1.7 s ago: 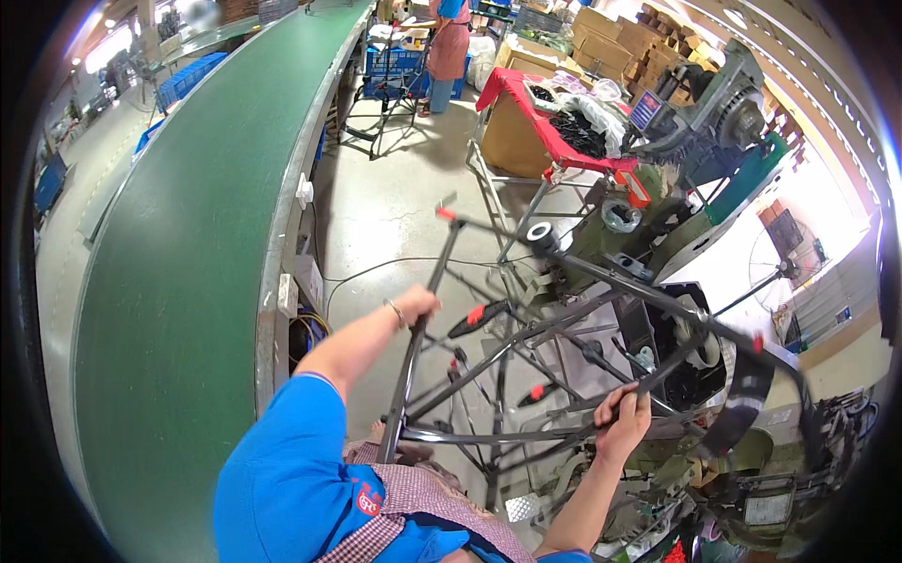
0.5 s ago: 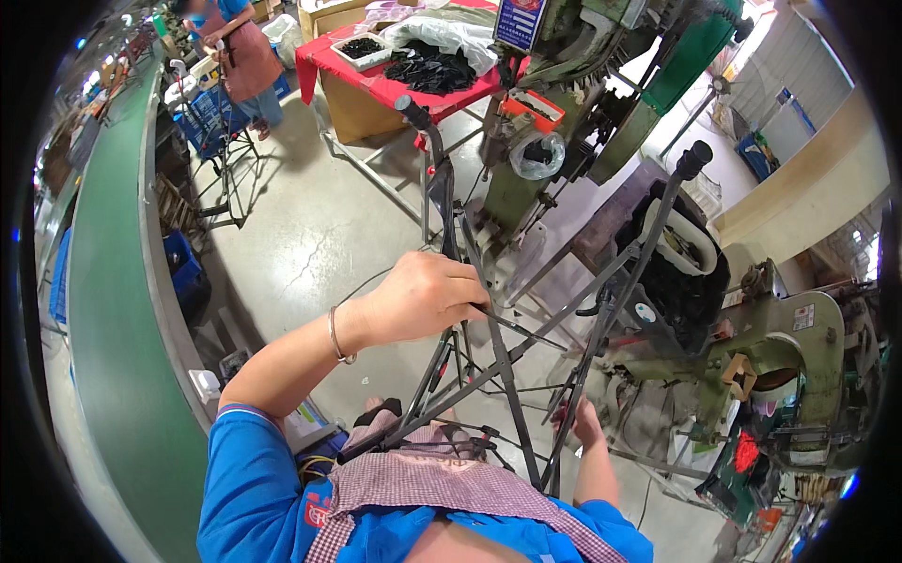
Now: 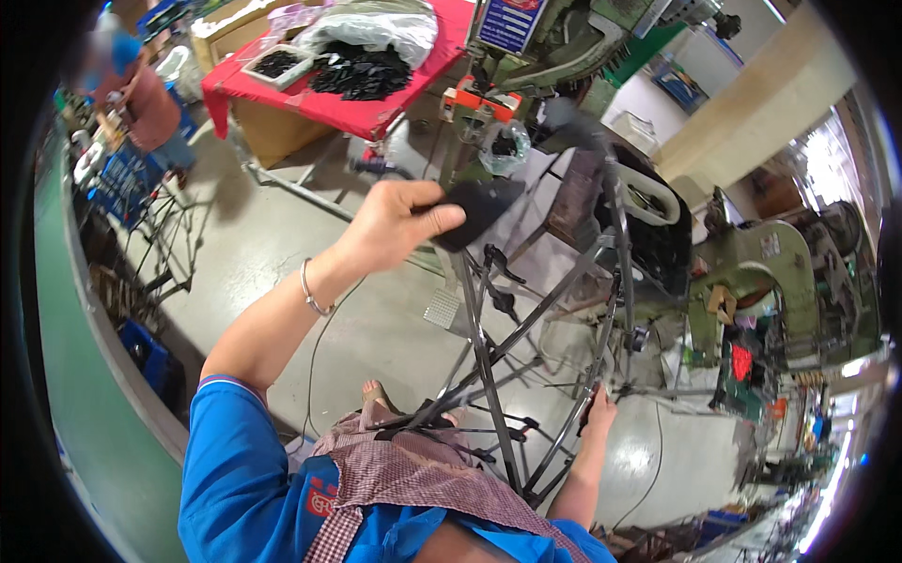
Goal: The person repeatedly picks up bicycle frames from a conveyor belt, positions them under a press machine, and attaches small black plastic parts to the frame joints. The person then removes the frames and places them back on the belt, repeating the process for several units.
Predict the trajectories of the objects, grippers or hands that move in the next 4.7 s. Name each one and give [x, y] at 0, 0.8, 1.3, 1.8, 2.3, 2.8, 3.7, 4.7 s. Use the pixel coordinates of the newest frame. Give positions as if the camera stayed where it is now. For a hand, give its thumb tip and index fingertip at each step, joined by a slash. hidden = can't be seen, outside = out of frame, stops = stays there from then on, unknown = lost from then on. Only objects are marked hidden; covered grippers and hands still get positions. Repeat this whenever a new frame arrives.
black tubular metal frame: [528, 338] [567, 319] [547, 278] [525, 202] [514, 205] [518, 208] [503, 345] [463, 363]
left hand: [461, 217]/[424, 223] [467, 116]/[467, 111] [461, 125]/[457, 120] [435, 107]/[431, 106] [431, 115]/[428, 111] [426, 123]/[425, 115] [367, 199]/[376, 185] [283, 330]/[329, 339]
right hand: [602, 384]/[593, 394] [639, 425]/[630, 442] [624, 386]/[618, 402] [615, 335]/[612, 349] [607, 333]/[603, 351] [611, 333]/[608, 351] [516, 357]/[518, 372] [360, 402]/[366, 408]

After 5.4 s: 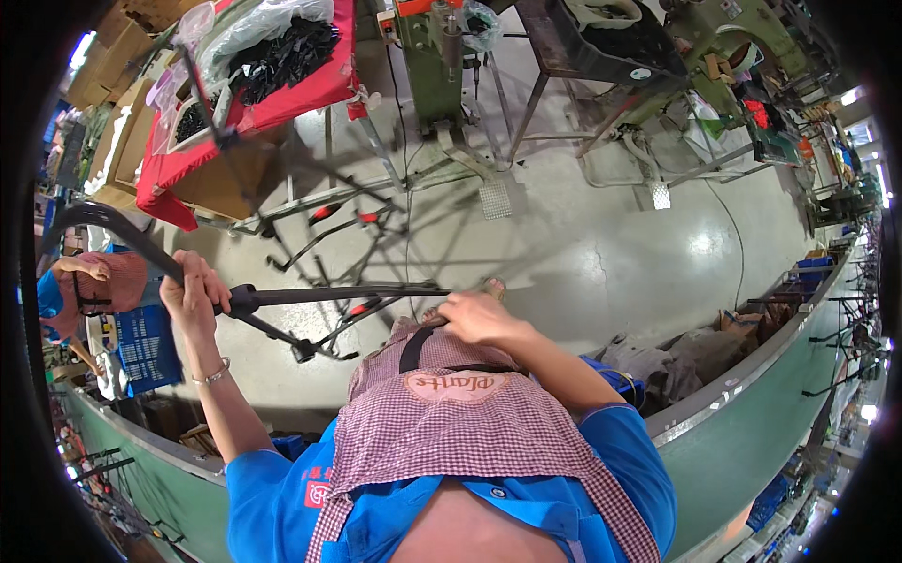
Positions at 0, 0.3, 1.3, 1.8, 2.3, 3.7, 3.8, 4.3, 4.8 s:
black tubular metal frame: [317, 281] [277, 294] [183, 261] stops
small black angular plastic piece: hidden hidden hidden hidden [271, 74] [329, 79] [338, 79] [424, 27] [464, 31]
small black fastener: hidden hidden [478, 42] hidden hidden [469, 22] [461, 16] [478, 31] [490, 36]
left hand: [188, 257]/[199, 274] [208, 270]/[215, 282] [347, 220]/[332, 218] [286, 120]/[281, 119] [276, 77]/[272, 77] [327, 80]/[327, 81] [337, 80]/[338, 82] [414, 25]/[423, 26] [452, 28]/[450, 41]
right hand: [448, 330]/[442, 316] [503, 306]/[501, 293] [483, 40]/[485, 36] [489, 40]/[491, 37] [499, 44]/[502, 43] [473, 22]/[473, 20] [464, 17]/[466, 15] [477, 18]/[476, 20] [490, 30]/[489, 29]

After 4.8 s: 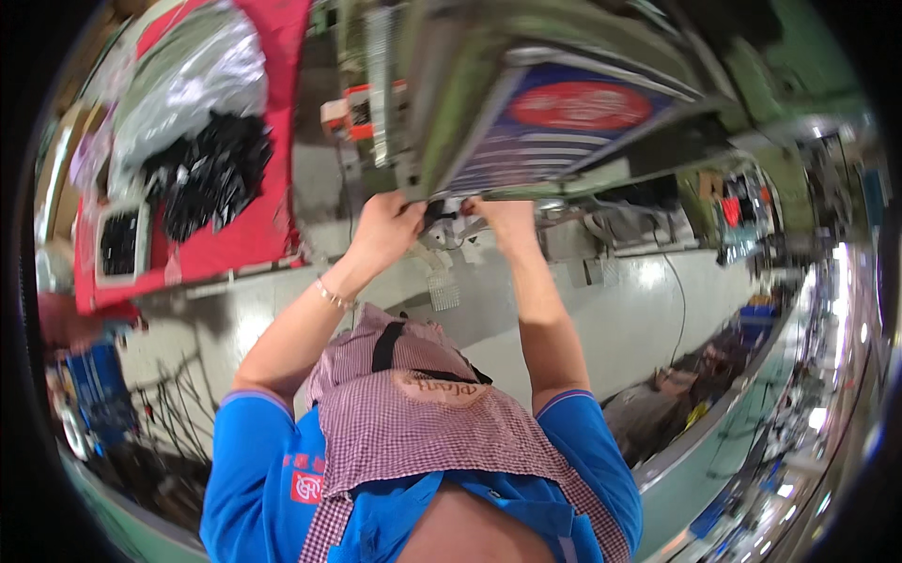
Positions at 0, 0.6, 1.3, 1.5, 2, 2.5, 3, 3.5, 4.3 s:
long black plastic strip: hidden hidden hidden hidden hidden hidden [729, 245] [733, 246] [743, 287]
small black angular plastic piece: hidden hidden hidden [647, 188] [637, 153] [686, 227] [707, 266] [717, 266] [730, 266]
left hand: [418, 205]/[414, 227] [445, 276]/[443, 275] [652, 189]/[654, 185] [639, 185]/[645, 188] [637, 157]/[639, 157] [685, 231]/[686, 229] [708, 267]/[706, 266] [719, 261]/[718, 259] [732, 265]/[731, 262]
right hand: [467, 195]/[466, 192] [568, 281]/[564, 281] [636, 339]/[636, 339] [661, 330]/[660, 329] [735, 249]/[734, 249] [732, 238]/[732, 242] [724, 247]/[723, 240] [741, 252]/[741, 250] [757, 280]/[759, 277]

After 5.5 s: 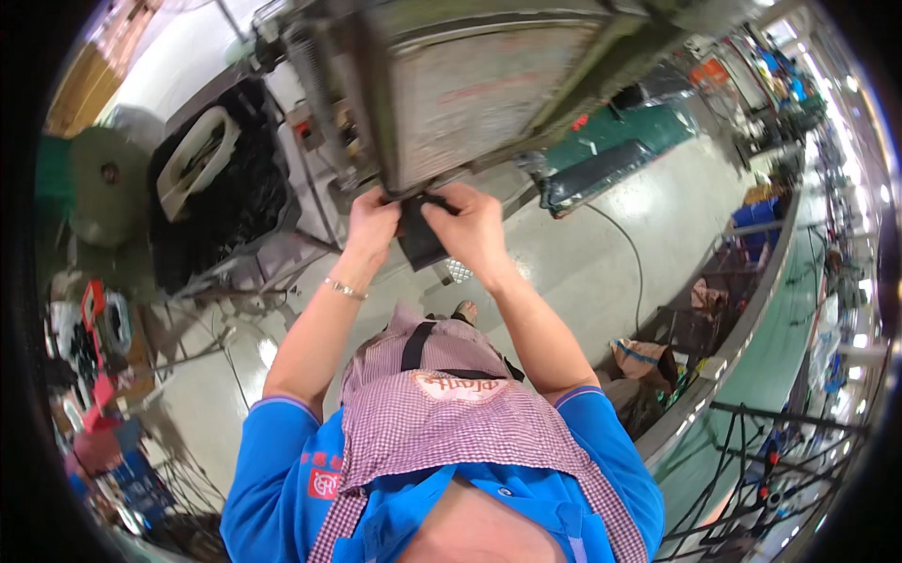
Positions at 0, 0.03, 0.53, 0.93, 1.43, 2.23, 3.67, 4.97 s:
black tubular metal frame: [761, 472] [761, 472] [761, 472] [761, 472] [761, 472] [761, 472] outside [525, 497]
long black plastic strip: [420, 236] [420, 237] [427, 254] [420, 240] stops
left hand: [402, 195]/[408, 190] [400, 195]/[406, 189] [392, 210]/[392, 206] [379, 237]/[370, 228] [394, 328]/[384, 324] [636, 508]/[636, 513] outside [261, 523]/[269, 523]
right hand: [434, 208]/[435, 192] [433, 209]/[433, 193] [496, 180]/[499, 166] [542, 132]/[550, 131] [490, 187]/[491, 188] [493, 538]/[492, 532] [374, 331]/[386, 335] [536, 157]/[530, 163]

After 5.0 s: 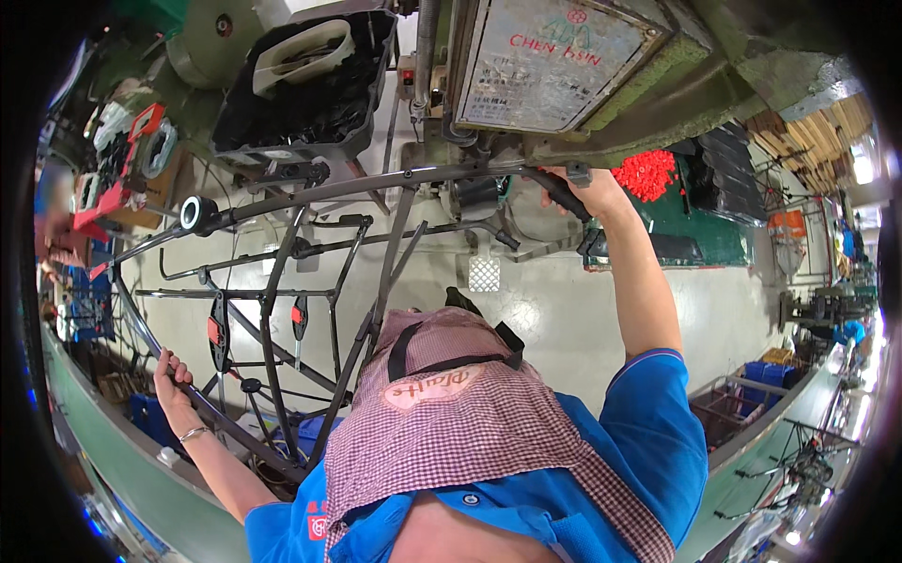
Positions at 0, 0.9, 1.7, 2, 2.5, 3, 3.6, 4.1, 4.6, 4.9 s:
black tubular metal frame: [296, 303] [299, 281] [295, 280] [292, 283] [254, 287] [245, 334] [201, 321] [192, 313] [142, 270] [160, 250]
long black plastic strip: [476, 194] [476, 194] [481, 214] [490, 206] [488, 235] [486, 264] [357, 33] [250, 192] [234, 227] [212, 222]
small red plastic cap: hidden [473, 171] [474, 178] [483, 176] [478, 173] [444, 247] [144, 110] hidden hidden hidden
left hand: [162, 347]/[167, 353] [162, 331]/[169, 338] [162, 330]/[171, 337] [162, 333]/[169, 340] [175, 341]/[179, 350] [172, 370]/[173, 380] [208, 344]/[213, 350] [128, 284]/[113, 276] [117, 264]/[115, 262] [105, 250]/[103, 247]
right hand: [542, 158]/[537, 165] [493, 188]/[514, 163] [526, 204]/[546, 189] [443, 259]/[449, 236] [395, 270]/[393, 263] [394, 309]/[386, 304] [162, 284]/[160, 275] [190, 266]/[186, 247] [194, 215]/[190, 208] [258, 237]/[260, 250]

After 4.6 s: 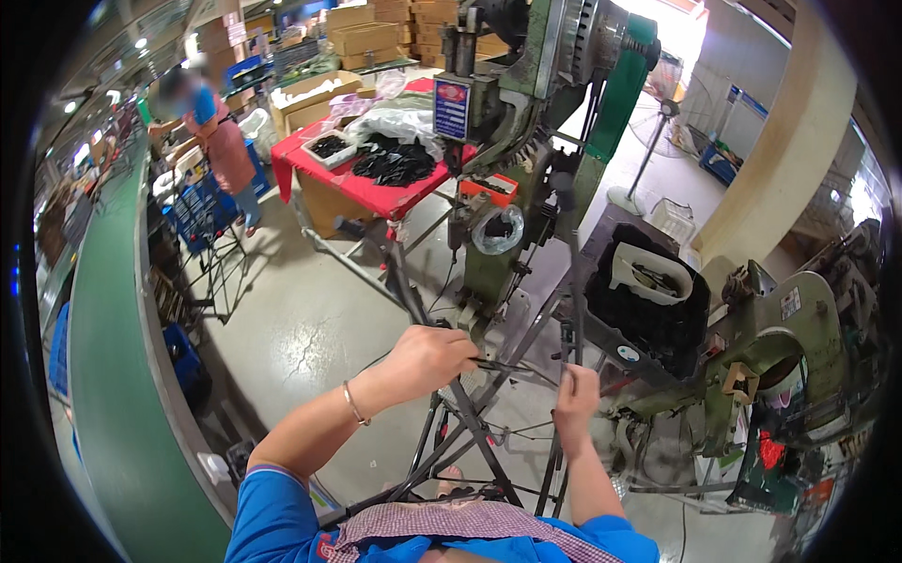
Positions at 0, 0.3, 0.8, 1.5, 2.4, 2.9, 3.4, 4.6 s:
black tubular metal frame: [486, 394] [476, 366] [494, 382] [495, 386] [476, 294] [474, 297] [478, 297] [462, 446]
long black plastic strip: [500, 367] [464, 320] [454, 266] [462, 230] [457, 258] [465, 271] [469, 273] hidden
left hand: [470, 366]/[469, 360] [435, 312]/[435, 304] [429, 240]/[432, 238] [461, 197]/[462, 193] [431, 186]/[436, 185] [431, 199]/[440, 193] [427, 205]/[440, 197] [421, 311]/[435, 304]
right hand: [567, 378]/[571, 369] [550, 411]/[540, 422] [593, 470]/[581, 485] [577, 502]/[567, 518] [555, 412]/[544, 432] [558, 404]/[546, 426] [561, 399]/[552, 424] [422, 445]/[429, 459]

